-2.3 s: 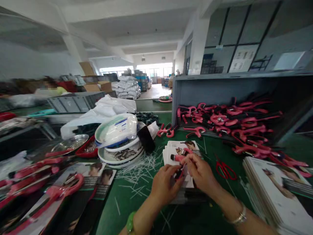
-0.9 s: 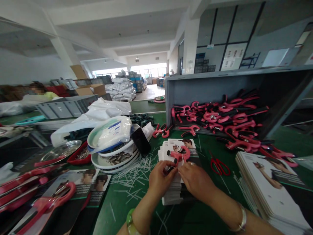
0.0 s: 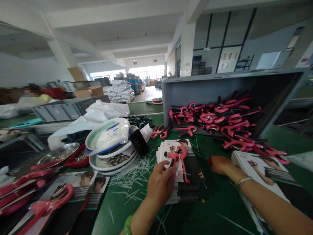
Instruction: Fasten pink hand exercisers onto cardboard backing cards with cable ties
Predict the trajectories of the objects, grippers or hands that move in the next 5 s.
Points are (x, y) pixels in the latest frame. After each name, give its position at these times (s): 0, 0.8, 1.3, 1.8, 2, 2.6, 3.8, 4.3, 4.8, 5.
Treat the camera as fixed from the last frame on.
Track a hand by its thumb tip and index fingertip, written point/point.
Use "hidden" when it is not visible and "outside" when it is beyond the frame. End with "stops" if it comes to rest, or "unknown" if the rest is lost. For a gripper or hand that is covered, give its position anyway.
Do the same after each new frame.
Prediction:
pink hand exerciser: (178, 157) (181, 156) (180, 157) (178, 156) (178, 158) (178, 157) (178, 157) (127, 170) (68, 184) (68, 184)
printed backing card: (182, 166) (182, 166) (182, 166) (182, 166) (182, 166) (182, 166) (177, 166) (129, 177) (73, 190) (73, 190)
red scissors: (211, 162) (199, 165) (193, 164) (193, 165) (199, 165) (195, 169) (196, 169) (221, 166) (215, 165) (219, 164)
left hand: (172, 174)/(177, 169) (177, 161)/(176, 167) (178, 162)/(179, 166) (179, 161)/(178, 165) (161, 155)/(158, 152) (172, 169)/(170, 168) (173, 167)/(170, 165) unknown
right hand: (214, 167)/(213, 166) (203, 170)/(195, 158) (198, 164)/(189, 158) (196, 165)/(188, 160) (198, 168)/(194, 163) (193, 182)/(192, 172) (194, 181)/(194, 174) (218, 164)/(213, 163) (215, 167)/(211, 166) (217, 181)/(211, 175)

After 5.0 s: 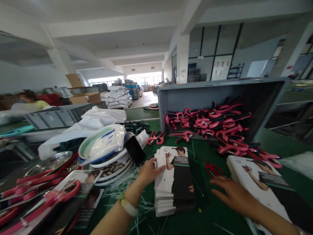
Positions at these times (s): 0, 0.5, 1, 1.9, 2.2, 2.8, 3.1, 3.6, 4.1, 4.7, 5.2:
printed backing card: (175, 168) (164, 167) (171, 170) (171, 171) (172, 170) (172, 170) (172, 170) (172, 170) (172, 170) (172, 170) (169, 169)
white cable tie: hidden hidden hidden (215, 197) (213, 195) (210, 191) (213, 192) (208, 174) (194, 162) (198, 173) (186, 171)
left hand: (161, 164)/(157, 161) (153, 162)/(150, 166) (164, 170)/(158, 161) (162, 174)/(159, 162) (175, 190)/(177, 180) (226, 219)/(219, 213) (229, 212)/(221, 209) (219, 193)/(211, 187) (203, 172)/(197, 171) (202, 179)/(198, 176) (162, 170)/(152, 159)
right hand: (211, 187)/(206, 182) (218, 198)/(218, 196) unknown

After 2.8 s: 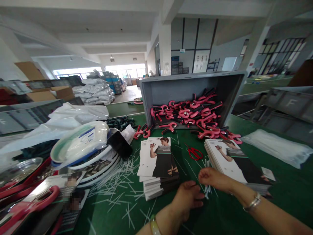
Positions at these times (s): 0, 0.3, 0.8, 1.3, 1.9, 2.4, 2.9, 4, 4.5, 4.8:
printed backing card: (159, 157) (159, 157) (159, 157) (159, 157) (159, 157) (157, 158) (153, 158) (156, 165) (163, 167) (156, 168)
white cable tie: (192, 170) (194, 170) (189, 156) (177, 147) (181, 156) (171, 155) (162, 150) (162, 161) (156, 159) (153, 158)
left hand: (204, 188)/(199, 185) (205, 182)/(200, 181) (197, 168)/(192, 166) (185, 154)/(181, 154) (184, 160)/(181, 158) (150, 159)/(140, 151) (144, 159)/(138, 163) (157, 172)/(155, 163) (153, 179)/(156, 167) (145, 177)/(154, 167)
right hand: (201, 181)/(200, 184) (198, 177)/(199, 180) (202, 171)/(190, 160) (191, 163)/(184, 153) (188, 154)/(178, 151) (169, 154)/(164, 152) (159, 153)/(157, 154) (166, 158)/(160, 153) unknown

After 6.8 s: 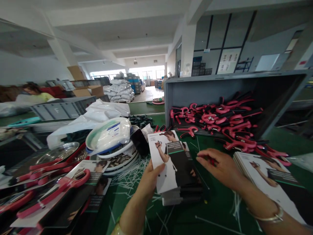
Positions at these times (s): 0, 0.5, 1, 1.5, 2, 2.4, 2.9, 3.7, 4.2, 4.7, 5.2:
printed backing card: (171, 162) (176, 160) (175, 160) (175, 160) (175, 160) (175, 160) (173, 160) (179, 161) (178, 164) (184, 151) (191, 147)
white cable tie: (215, 224) (203, 207) (202, 214) (204, 207) (215, 225) (201, 215) (182, 162) (192, 171) (186, 174) (185, 153) (193, 162)
left hand: (166, 163)/(163, 153) (167, 163)/(161, 156) (163, 172)/(162, 165) (167, 176)/(168, 172) (218, 218)/(214, 218) (206, 209)/(205, 214) (161, 171)/(155, 173) (178, 173)/(174, 173) (178, 172)/(170, 169) (182, 155)/(169, 143) (193, 150)/(199, 159)
right hand: (198, 159)/(195, 158) (215, 209)/(210, 214) (212, 220)/(207, 221) (210, 209)/(206, 210) (203, 197)/(205, 202) (197, 198)/(193, 199) (189, 153)/(190, 156) (190, 167)/(194, 171) (183, 188)/(183, 174) (197, 166)/(193, 157) (201, 154)/(198, 153)

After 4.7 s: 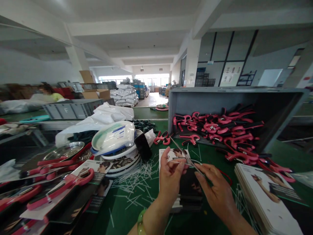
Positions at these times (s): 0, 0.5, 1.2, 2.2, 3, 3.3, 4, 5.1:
printed backing card: (186, 158) (191, 155) (178, 158) (174, 163) (178, 167) (177, 166) (173, 171) (178, 172)
white cable tie: hidden hidden hidden (168, 168) (166, 171) (166, 171) (166, 171) (176, 162)
white cable tie: (187, 160) (197, 169) (183, 163) hidden hidden hidden hidden hidden
pink hand exerciser: (192, 139) (192, 139) (192, 139) (192, 139) (189, 138) (195, 145) (175, 166) (178, 170)
left hand: (184, 161)/(172, 150) (195, 157)/(200, 167) (180, 158)/(177, 162) (166, 173)/(161, 162) (169, 176)/(165, 162) (168, 176)/(164, 161) (169, 178)/(161, 159) (176, 162)/(181, 162)
right hand: (198, 173)/(194, 165) (203, 162)/(200, 162) (189, 177)/(186, 169) (172, 187)/(168, 176) (184, 138)/(184, 133) (192, 138)/(193, 136) (184, 172)/(184, 170) (178, 163)/(178, 170)

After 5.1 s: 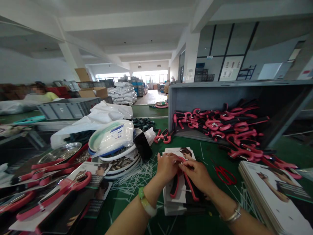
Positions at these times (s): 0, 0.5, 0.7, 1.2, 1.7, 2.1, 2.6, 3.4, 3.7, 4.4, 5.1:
pink hand exerciser: (181, 171) (182, 171) (181, 171) (182, 171) (185, 169) (181, 164) (184, 163) (181, 169) (178, 167) (175, 167) (173, 167)
left hand: (179, 163)/(183, 162) (180, 164)/(184, 164) (179, 164)/(184, 164) (183, 167)/(186, 159) (181, 162)/(186, 163) (179, 168)/(177, 160) (183, 165)/(179, 162) (167, 174)/(167, 174) (167, 174)/(168, 173) (169, 175)/(169, 174) (170, 177)/(172, 176)
right hand: (180, 164)/(181, 171) (181, 165)/(183, 172) (181, 165)/(182, 172) (180, 165)/(185, 172) (181, 165)/(179, 167) (184, 163)/(181, 165) (187, 171)/(184, 174) (190, 185)/(188, 186) (191, 193)/(186, 193) (187, 194)/(185, 194) (183, 180)/(182, 183)

